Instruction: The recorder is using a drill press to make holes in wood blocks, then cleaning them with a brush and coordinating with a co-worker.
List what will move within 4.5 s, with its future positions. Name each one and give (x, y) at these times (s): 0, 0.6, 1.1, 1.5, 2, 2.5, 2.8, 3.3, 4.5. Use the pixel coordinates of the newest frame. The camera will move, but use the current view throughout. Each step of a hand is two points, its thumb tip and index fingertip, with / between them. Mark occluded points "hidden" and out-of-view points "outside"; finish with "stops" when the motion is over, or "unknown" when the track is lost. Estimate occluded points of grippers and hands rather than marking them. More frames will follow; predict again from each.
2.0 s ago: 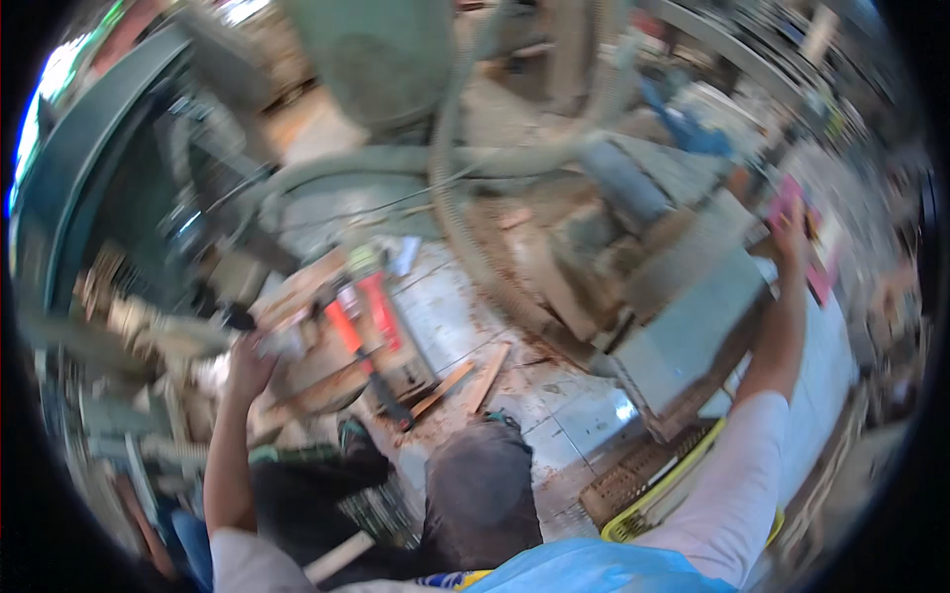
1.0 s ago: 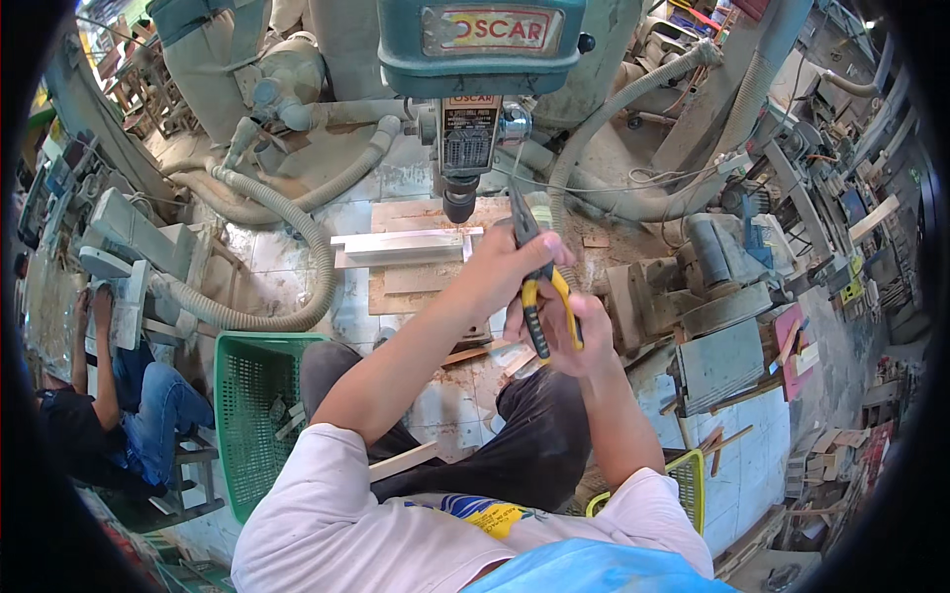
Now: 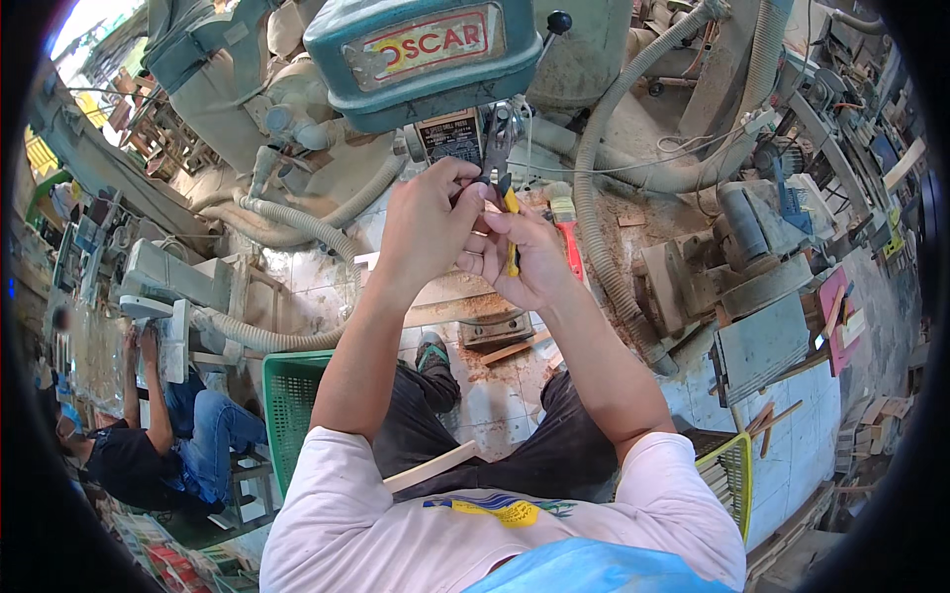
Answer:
yellow and black pliers: (502, 185) (528, 178) (497, 172) (513, 175) (640, 252) (770, 341) (763, 352) stops
pale wood block: (368, 264) (368, 264) (368, 264) (368, 264) (368, 264) (420, 256) stops
drill press feed lever with black knob: (548, 43) (548, 43) (548, 43) (548, 43) hidden hidden hidden (585, 130) (554, 172)
left hand: (476, 188)/(470, 179) (521, 192)/(511, 189) (467, 179)/(455, 183) (502, 190)/(483, 195) (484, 253)/(477, 244) (447, 257)/(446, 236) (463, 257)/(461, 240) stops
right hand: (491, 212)/(472, 191) (538, 206)/(515, 198) (491, 198)/(466, 175) (526, 187)/(494, 191) (665, 238)/(623, 227) (762, 346)/(778, 345) (766, 196)/(769, 174) (628, 113)/(625, 98) (552, 186)/(554, 171)

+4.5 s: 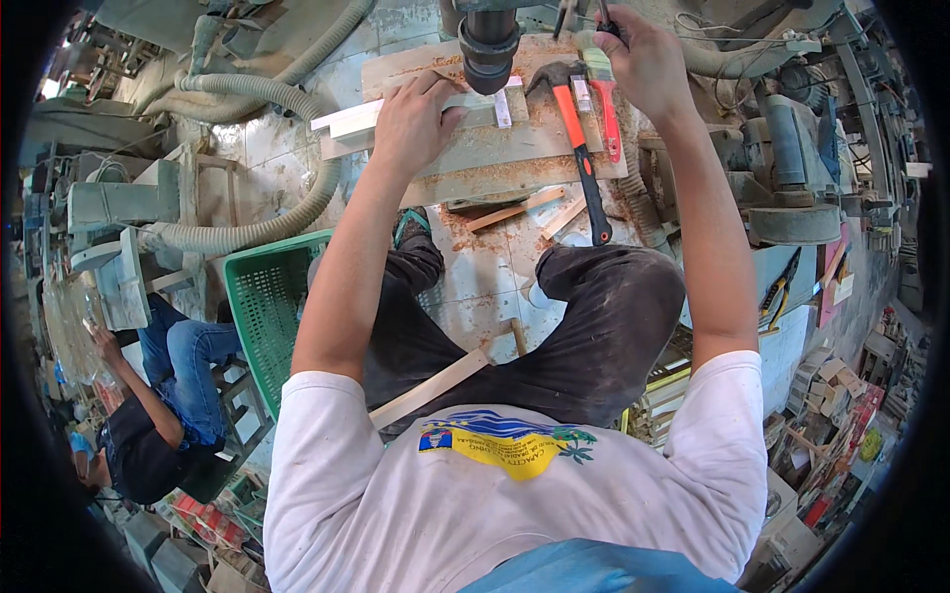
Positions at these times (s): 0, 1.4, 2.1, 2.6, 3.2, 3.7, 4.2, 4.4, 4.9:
pale wood block: (408, 114) (361, 201) (327, 299) (307, 311) hidden hidden hidden hidden hidden
pale wood block: (429, 390) (429, 390) (429, 390) (429, 390) (438, 381) (379, 355) (292, 302) hidden hidden
pale wood block: hidden hidden hidden hidden hidden hidden hidden (766, 378) (480, 239)
drill press feed lever with black knob: (606, 18) outside hidden hidden hidden hidden hidden hidden hidden
left hand: (459, 112)/(456, 91) (405, 196)/(398, 162) (322, 229)/(337, 192) (313, 309)/(299, 302) (432, 391)/(438, 367) (379, 352)/(376, 335) (298, 306)/(289, 301) (292, 278)/(278, 268) (482, 282)/(484, 224)
right hand: (598, 35)/(603, 17) outside (719, 206)/(712, 189) (732, 259)/(727, 241) (760, 376)/(759, 369) (657, 361)/(652, 360) (675, 370)/(677, 369) (746, 378)/(740, 373) (502, 342)/(504, 310)

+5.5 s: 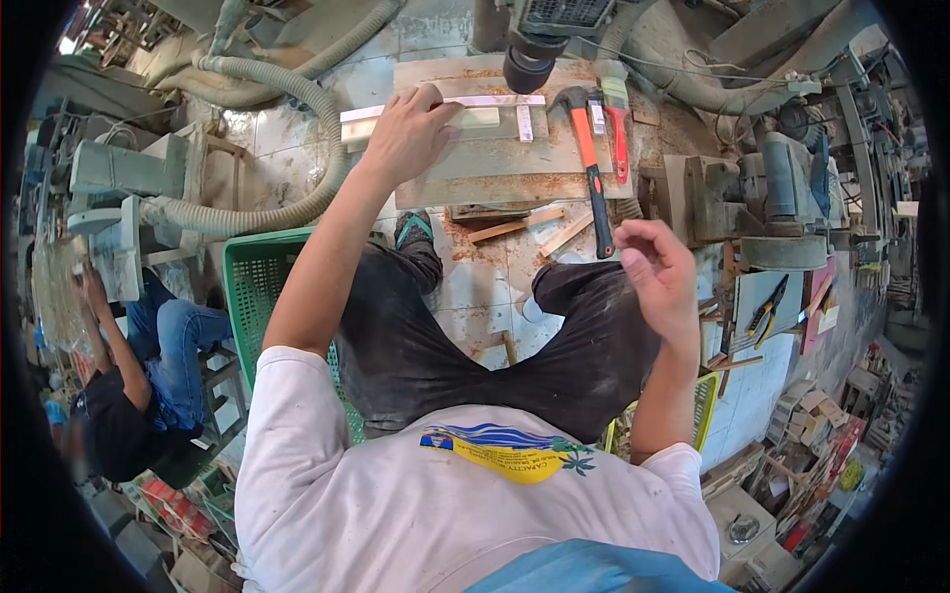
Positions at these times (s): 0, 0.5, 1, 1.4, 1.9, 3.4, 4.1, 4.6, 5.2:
pale wood block: (420, 123) (439, 116) (439, 117) (438, 119) (439, 117) (440, 120) (439, 115) (435, 213) (407, 257)
drill press feed lever with black knob: hidden hidden hidden (694, 54) hidden (649, 59) (735, 50) hidden hidden
left hand: (447, 133)/(457, 106) (483, 127)/(490, 104) (483, 128)/(486, 105) (483, 128)/(486, 106) (485, 126)/(486, 102) (482, 126)/(483, 103) (479, 127)/(483, 103) (459, 159)/(418, 149) (395, 162)/(419, 146)
right hand: (623, 251)/(624, 231) (692, 160)/(695, 129) outside (694, 77)/(686, 100) unknown

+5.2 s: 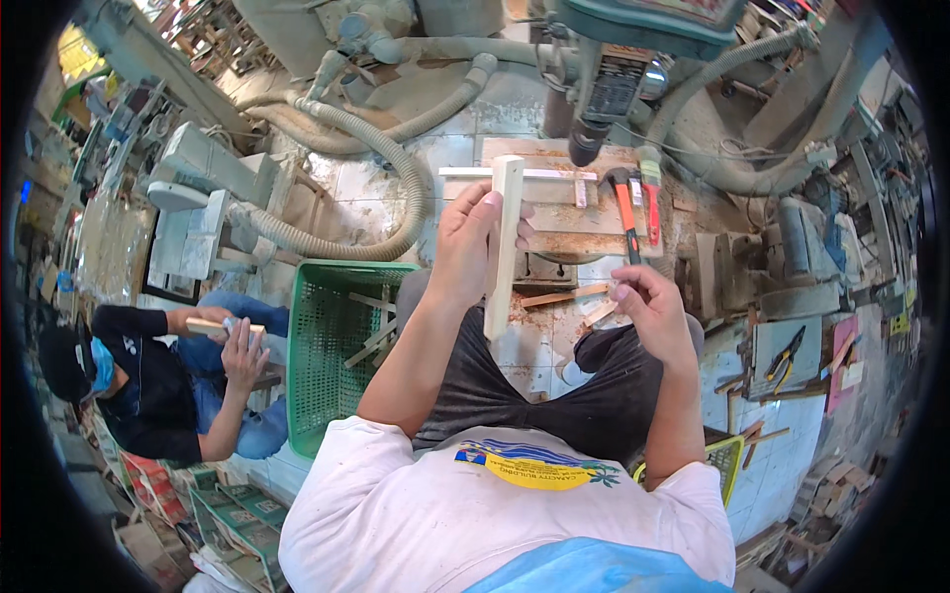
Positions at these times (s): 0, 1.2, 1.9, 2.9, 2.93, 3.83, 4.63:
pale wood block: (503, 248) (476, 229) (525, 222) (521, 236) stops
pale wood block: hidden hidden hidden (751, 376) (732, 363) (513, 183) (502, 187)
left hand: (500, 191)/(514, 187) (517, 235)/(519, 215) (529, 236)/(536, 213) (685, 391)/(708, 374) (686, 385)/(712, 362) (537, 193)/(544, 175) (522, 198)/(534, 179)
right hand: (617, 288)/(613, 278) (649, 326)/(649, 310) (673, 486)/(669, 494) (788, 445)/(808, 435) (775, 427)/(797, 412) (690, 207)/(687, 208) (627, 231)/(633, 219)

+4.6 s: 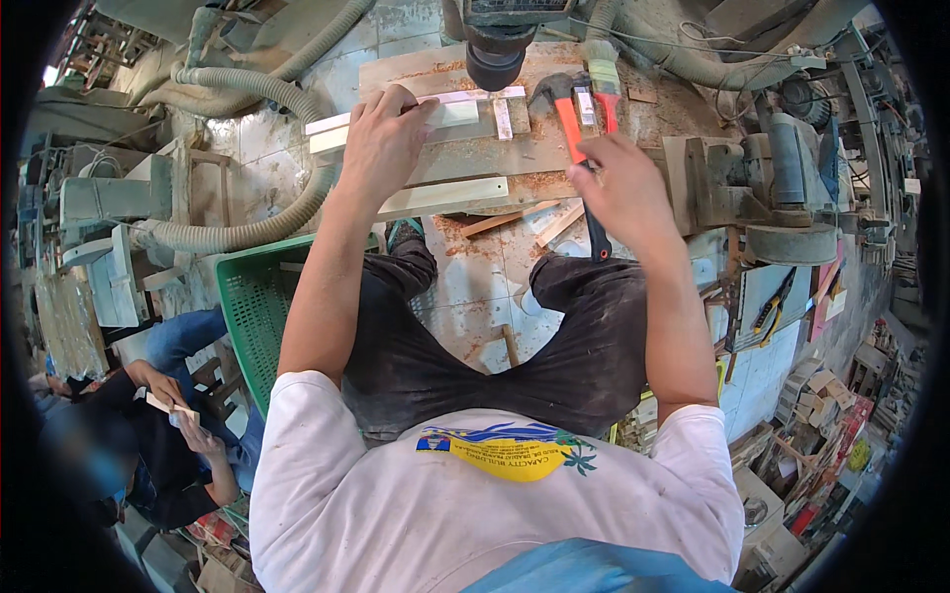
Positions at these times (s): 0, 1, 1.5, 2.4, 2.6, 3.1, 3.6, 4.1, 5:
pale wood block: (393, 126) (324, 179) (334, 177) (358, 200) (358, 197) (327, 193) (317, 187) (302, 171) (378, 130)
red-handled paintbrush: (607, 98) (637, 128) (566, 83) (463, 141) (436, 112) (403, 111) (484, 154) (419, 189) (602, 126)
left hand: (424, 134)/(436, 106) (347, 173)/(342, 143) (356, 173)/(349, 144) (389, 186)/(384, 164) (392, 188)/(387, 162) (349, 175)/(336, 151) (330, 171)/(317, 145) (315, 169)/(302, 147) (409, 133)/(417, 107)
right hand: (577, 169)/(584, 149) (674, 176)/(671, 160) (614, 71)/(608, 69) (432, 115)/(450, 97) (420, 104)/(439, 84) (400, 118)/(423, 106) (491, 201)/(486, 185) (458, 219)/(455, 208) (592, 187)/(597, 161)

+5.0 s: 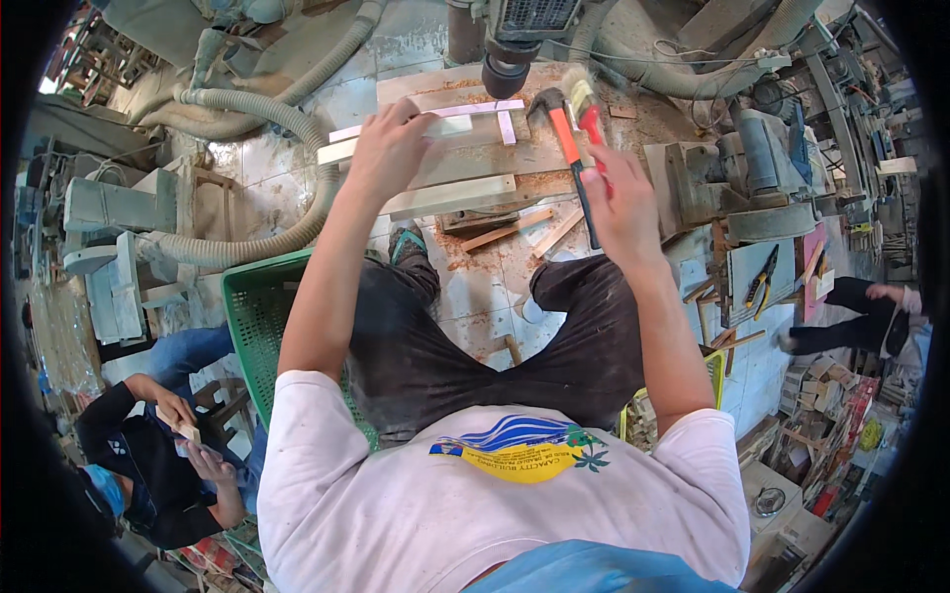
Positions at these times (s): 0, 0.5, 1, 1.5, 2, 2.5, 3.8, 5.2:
pale wood block: (395, 139) (422, 132) (421, 133) (422, 132) (421, 133) (422, 134) (422, 133) (446, 236)
red-handled paintbrush: (591, 125) (544, 146) stops
drill press feed lever with black knob: hidden hidden hidden (654, 46) (650, 47) (647, 50) (614, 45) hidden
left hand: (423, 143)/(430, 119) (455, 137)/(462, 114) (451, 138)/(458, 115) (452, 137)/(459, 115) (452, 137)/(460, 114) (451, 138)/(460, 115) (450, 138)/(461, 114) (451, 191)/(418, 186)
right hand: (586, 176)/(589, 155) (592, 115)/(600, 81) outside (657, 66)/(655, 89) (652, 72)/(645, 89) (649, 73)/(648, 99) (600, 69)/(599, 82) (462, 274)/(459, 244)

